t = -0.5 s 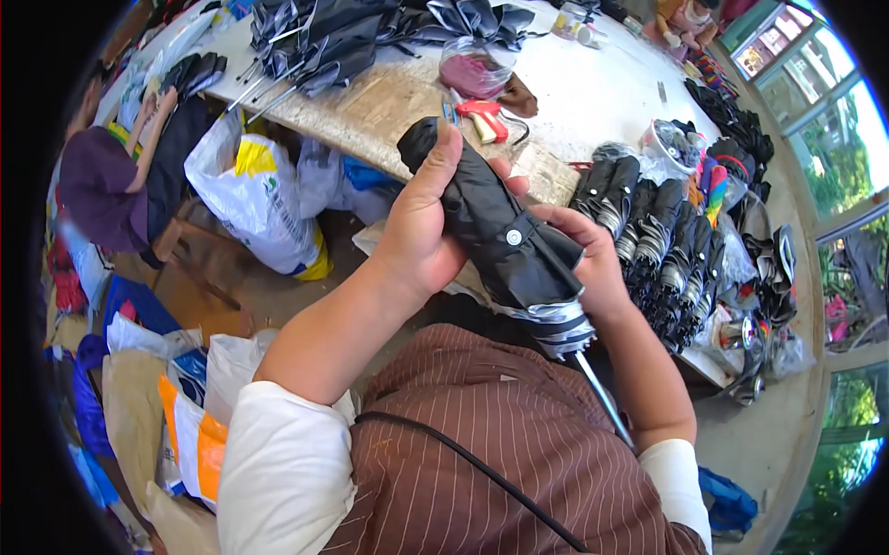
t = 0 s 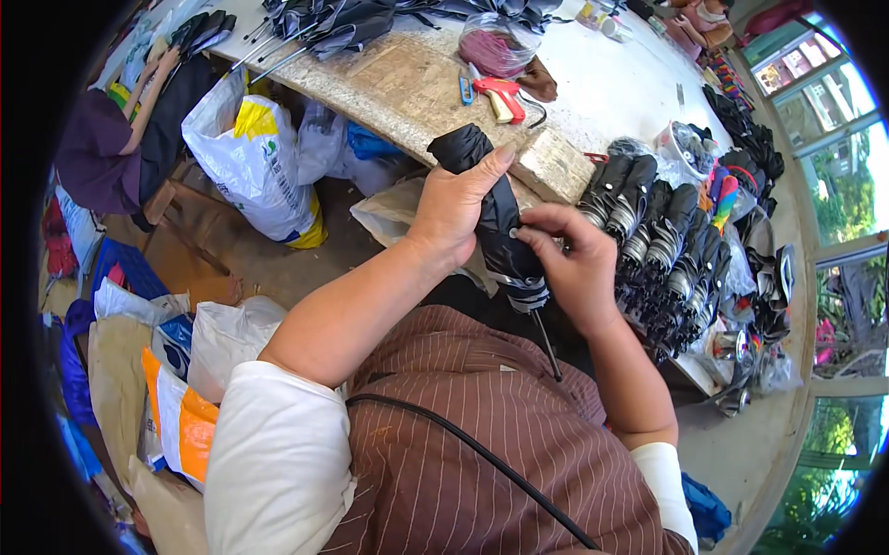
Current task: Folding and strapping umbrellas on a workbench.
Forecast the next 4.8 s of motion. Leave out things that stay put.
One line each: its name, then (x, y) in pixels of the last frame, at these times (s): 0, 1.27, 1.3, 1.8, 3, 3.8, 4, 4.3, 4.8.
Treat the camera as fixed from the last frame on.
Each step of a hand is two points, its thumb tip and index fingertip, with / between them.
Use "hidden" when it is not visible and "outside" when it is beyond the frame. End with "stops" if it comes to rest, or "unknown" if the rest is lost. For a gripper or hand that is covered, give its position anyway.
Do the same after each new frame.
black folding umbrella with silver trim: (499, 225) (482, 242) (483, 243) (493, 259) (532, 283) (533, 283) (533, 290) (535, 291) (515, 280)
left hand: (508, 156)/(502, 171) (497, 192)/(490, 201) (496, 196)/(490, 204) (504, 206)/(496, 221) (575, 306)/(563, 257) (573, 318)/(566, 268) (572, 316)/(561, 267) (576, 319)/(563, 266) (567, 310)/(549, 265)
right hand: (529, 238)/(533, 211) (510, 276)/(503, 251) (508, 278)/(500, 253) (521, 280)/(519, 255) (543, 344)/(561, 336) (552, 349)/(562, 344) (545, 350)/(557, 346) (545, 354)/(558, 334) (522, 357)/(542, 291)

